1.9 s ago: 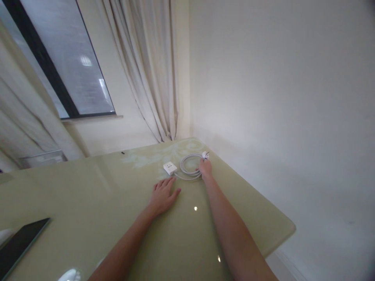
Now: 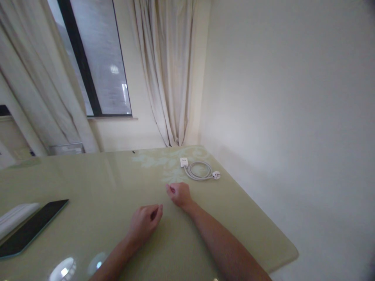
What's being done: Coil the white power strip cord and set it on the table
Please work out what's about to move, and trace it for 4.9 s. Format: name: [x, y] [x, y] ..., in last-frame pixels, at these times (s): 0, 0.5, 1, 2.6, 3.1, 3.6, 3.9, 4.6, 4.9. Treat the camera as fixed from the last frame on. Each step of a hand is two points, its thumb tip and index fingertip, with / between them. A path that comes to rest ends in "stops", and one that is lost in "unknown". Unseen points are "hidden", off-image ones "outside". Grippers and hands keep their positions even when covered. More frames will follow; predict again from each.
white power strip with cord: [184, 162] [184, 162] [184, 164] [142, 186] [119, 184] [119, 184] [121, 182] [137, 170] [111, 172]
left hand: [162, 206]/[154, 220] [160, 206]/[150, 220] [165, 207]/[158, 221] [148, 199]/[150, 196] [131, 196]/[132, 191] [132, 193]/[134, 189] [133, 186]/[138, 191] [137, 188]/[143, 194] [117, 186]/[124, 190]
right hand: [167, 186]/[171, 195] [184, 173]/[185, 172] [190, 181]/[191, 180] [151, 213]/[153, 206] [153, 203]/[157, 218] [152, 210]/[158, 205] [160, 194]/[162, 197] [194, 169]/[192, 175] [208, 167]/[206, 176]

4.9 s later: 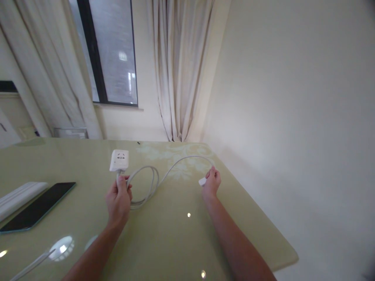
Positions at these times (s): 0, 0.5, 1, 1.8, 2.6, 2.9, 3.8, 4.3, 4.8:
white power strip with cord: [120, 161] [101, 177] [85, 190] [102, 171] [109, 173] [119, 162] [135, 165] [142, 166] [165, 176]
left hand: [125, 175]/[131, 179] [117, 174]/[119, 171] [127, 173]/[122, 168] [120, 179]/[120, 177] [112, 184]/[108, 180] [120, 177]/[120, 175] [127, 182]/[128, 176] [135, 184]/[135, 181] [160, 192]/[162, 191]
right hand: [214, 166]/[210, 174] [218, 166]/[216, 173] [240, 170]/[235, 175] [254, 177]/[250, 180] [251, 173]/[245, 177] [223, 163]/[219, 174] [169, 194]/[164, 181] [159, 199]/[158, 200] [156, 202]/[158, 197]

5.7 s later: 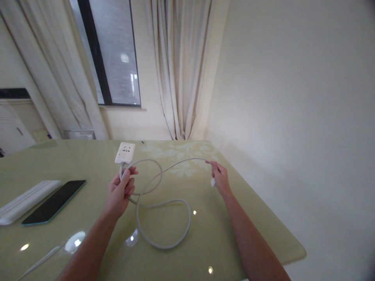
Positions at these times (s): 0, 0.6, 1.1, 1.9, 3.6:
white power strip with cord: [125, 153] [165, 166] [169, 174] [159, 171] [102, 161]
left hand: [131, 171]/[135, 169] [157, 180]/[161, 186] [163, 187]/[164, 187] [161, 183]/[162, 184] [130, 171]/[134, 166]
right hand: [212, 162]/[205, 164] [169, 190]/[168, 198] [168, 193]/[171, 190] [177, 182]/[179, 171] outside

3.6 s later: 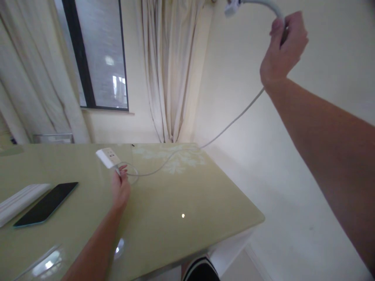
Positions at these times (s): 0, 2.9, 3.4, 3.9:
white power strip with cord: [108, 158] [151, 196] [151, 187] [45, 162]
right hand: [280, 20]/[269, 33] [338, 122]/[334, 128] [284, 107]/[293, 112] [238, 137]/[232, 145]

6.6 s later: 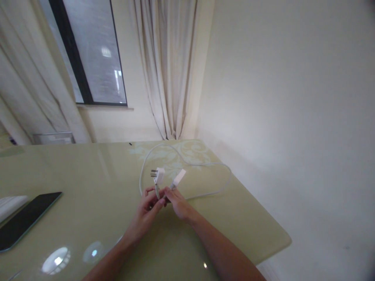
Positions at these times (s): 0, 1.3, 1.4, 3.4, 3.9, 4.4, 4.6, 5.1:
white power strip with cord: [179, 177] [144, 218] [148, 224] [311, 141] outside [172, 124] [160, 126] [137, 135]
left hand: [163, 198]/[166, 192] [130, 187]/[133, 185] [130, 185]/[133, 184] unknown
right hand: [166, 186]/[156, 202] [161, 207]/[149, 200] [158, 208]/[150, 205] [321, 149]/[320, 157] [297, 38]/[258, 43] [178, 128]/[174, 140] [166, 140]/[164, 147] [161, 142]/[160, 151]

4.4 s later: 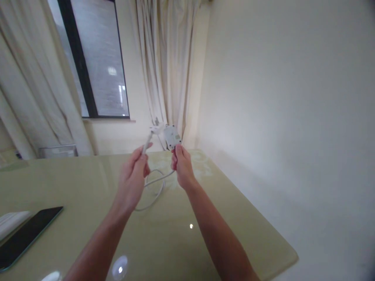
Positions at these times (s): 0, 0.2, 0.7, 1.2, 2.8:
white power strip with cord: [172, 137] [160, 139] [139, 149] [107, 142] [89, 162]
right hand: [177, 140]/[174, 151] [166, 152]/[164, 158] [161, 155]/[160, 163] [161, 152]/[148, 159] [154, 175]/[146, 149]

